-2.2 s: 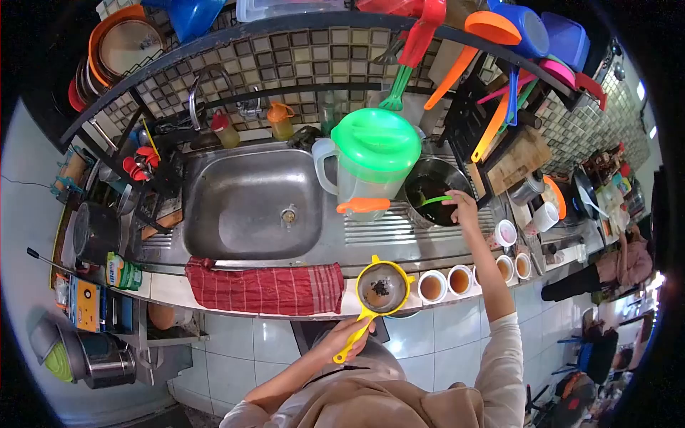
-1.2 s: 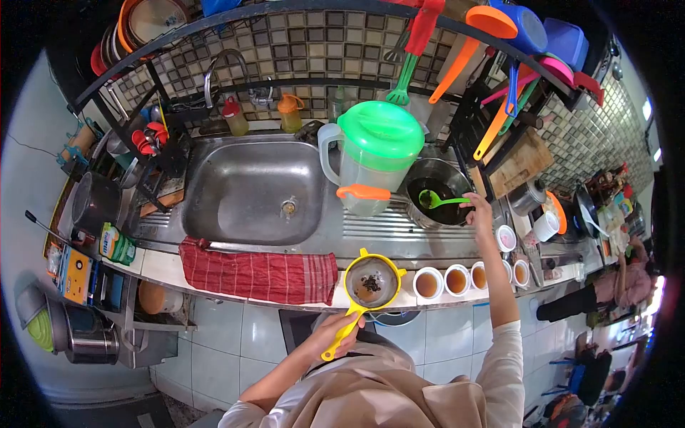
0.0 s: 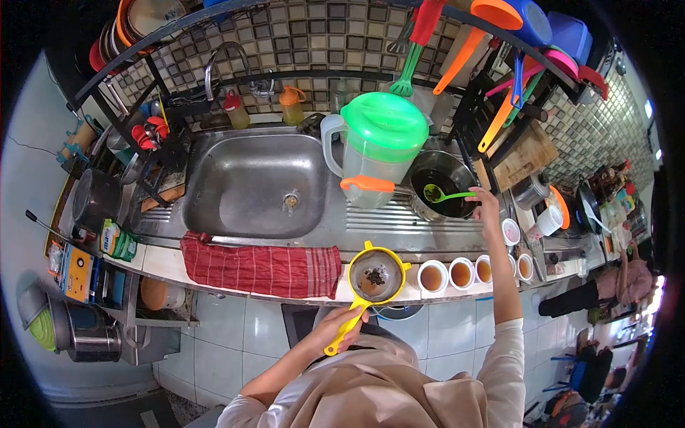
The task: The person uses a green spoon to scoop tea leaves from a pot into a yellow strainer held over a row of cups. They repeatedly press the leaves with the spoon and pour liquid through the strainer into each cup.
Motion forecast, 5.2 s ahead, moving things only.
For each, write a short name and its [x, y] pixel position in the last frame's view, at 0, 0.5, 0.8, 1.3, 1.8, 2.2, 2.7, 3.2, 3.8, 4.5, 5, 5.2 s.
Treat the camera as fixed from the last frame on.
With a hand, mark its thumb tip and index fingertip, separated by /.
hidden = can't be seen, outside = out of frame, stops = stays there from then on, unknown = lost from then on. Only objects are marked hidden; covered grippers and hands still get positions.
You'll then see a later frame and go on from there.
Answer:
green plastic ladle spoon: [444, 196] [446, 198] [447, 195] [450, 195] [452, 193] [444, 202] [412, 251] [401, 266] [399, 272] [384, 282] stops
right hand: [480, 191]/[471, 189] [480, 194]/[472, 192] [479, 194]/[471, 192] [486, 191]/[477, 190] [494, 187]/[484, 185] [498, 188]/[487, 190] [468, 221]/[457, 230] [443, 250]/[435, 255] [433, 270]/[427, 271] [415, 316]/[411, 310] [413, 324]/[409, 320] [416, 330]/[410, 326]

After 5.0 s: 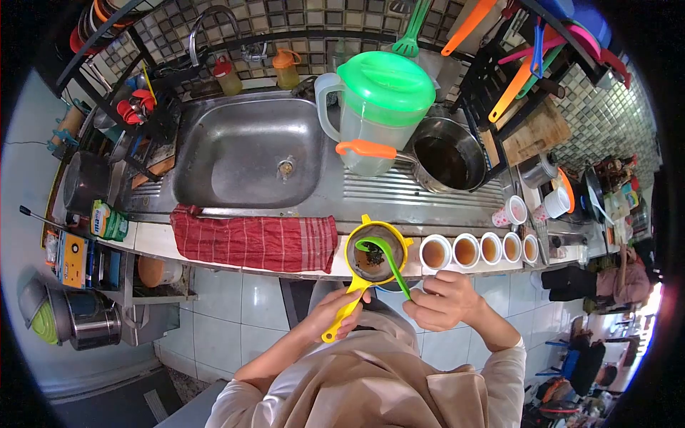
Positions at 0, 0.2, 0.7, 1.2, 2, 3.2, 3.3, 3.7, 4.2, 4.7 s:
right hand: [415, 308]/[410, 303] [417, 313]/[411, 309] [413, 319]/[410, 315] [412, 317]/[408, 313] [411, 319]/[409, 314] [417, 327]/[415, 319] [417, 329]/[415, 320] [417, 328]/[415, 318] [429, 322]/[425, 308] [416, 319]/[415, 306]

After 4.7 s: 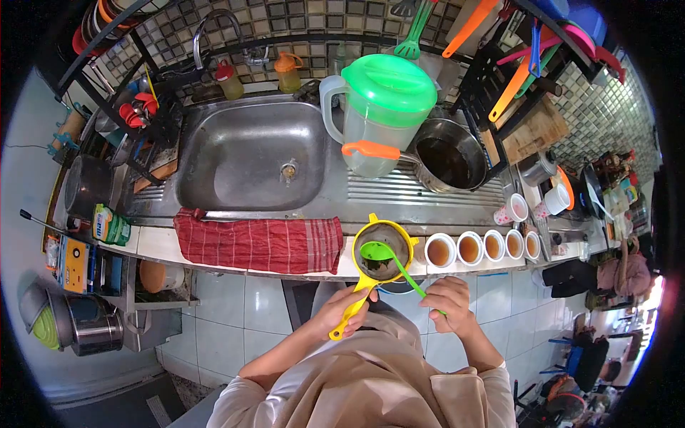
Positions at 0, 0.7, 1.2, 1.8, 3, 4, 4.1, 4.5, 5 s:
green plastic ladle spoon: [394, 259] [395, 265] [412, 250] [395, 248] [385, 248] [380, 242] [382, 242] [393, 245] [369, 241]
right hand: [425, 315]/[423, 302] [417, 313]/[421, 304] [442, 272]/[439, 272] [429, 224]/[427, 248] [402, 222]/[409, 242] [414, 212]/[411, 240] [421, 219]/[414, 245] [455, 241]/[431, 262] [391, 232]/[401, 251]

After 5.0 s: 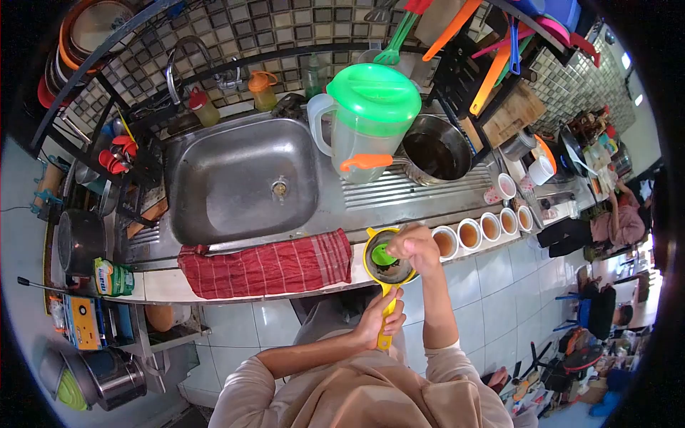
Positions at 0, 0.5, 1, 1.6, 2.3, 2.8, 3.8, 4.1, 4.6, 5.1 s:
green plastic ladle spoon: [386, 253] [388, 255] [402, 253] [394, 265] [402, 251] [409, 247] [405, 254] [407, 257] stops
right hand: [407, 242]/[416, 255] [408, 235]/[416, 254] [427, 222]/[423, 246] [407, 265]/[412, 261] [405, 218]/[411, 235] [442, 220]/[425, 232] [441, 232]/[425, 252] [439, 242]/[421, 258] [440, 256]/[418, 266] [437, 253]/[424, 268]

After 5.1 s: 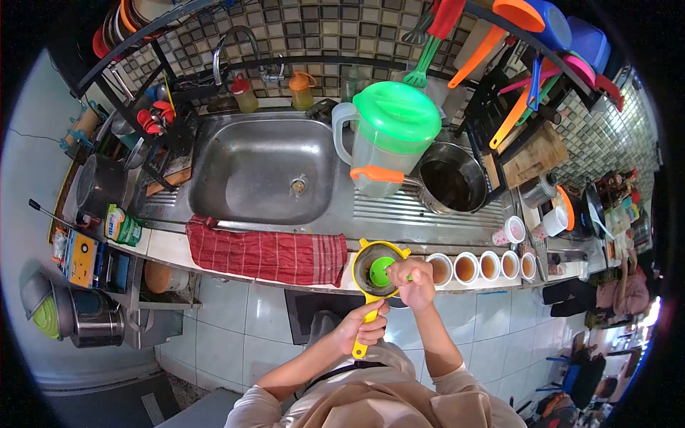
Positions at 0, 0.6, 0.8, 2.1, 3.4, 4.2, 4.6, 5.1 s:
green plastic ladle spoon: [386, 272] [385, 267] [384, 266] [388, 270] [387, 268] [397, 262] [389, 269] [383, 261]
right hand: [418, 271]/[405, 284] [413, 265]/[409, 280] [411, 261]/[407, 277] [393, 252]/[394, 270] [391, 254]/[403, 271] [439, 246]/[431, 269] [408, 262]/[409, 281] [406, 282]/[405, 292]

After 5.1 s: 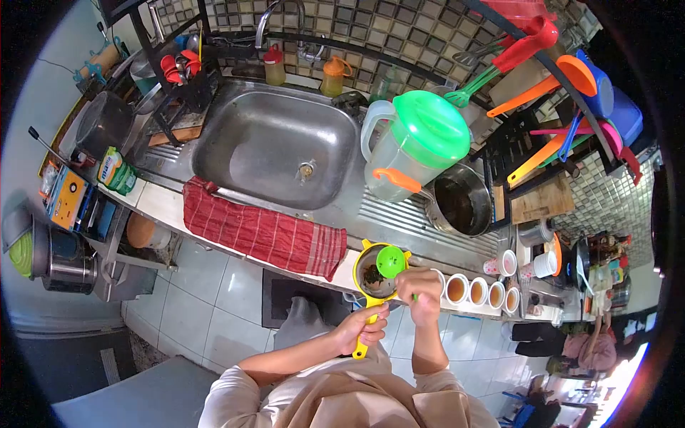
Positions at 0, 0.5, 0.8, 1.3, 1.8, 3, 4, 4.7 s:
green plastic ladle spoon: [396, 267] [391, 275] [388, 276] [383, 277] [379, 283] [391, 275] [391, 266] [388, 272]
left hand: [385, 306]/[378, 319] [371, 313]/[381, 312] [378, 322]/[384, 318] [380, 310]/[391, 310] [381, 313]/[392, 311] [382, 310]/[373, 324] [386, 307]/[378, 320] [369, 308]/[378, 319]
right hand: [417, 293]/[409, 302] [365, 339]/[365, 332] [379, 342]/[382, 335] [373, 343]/[373, 335] [375, 351]/[369, 344] [397, 332]/[394, 327] [418, 314]/[414, 311] [412, 317]/[409, 313]

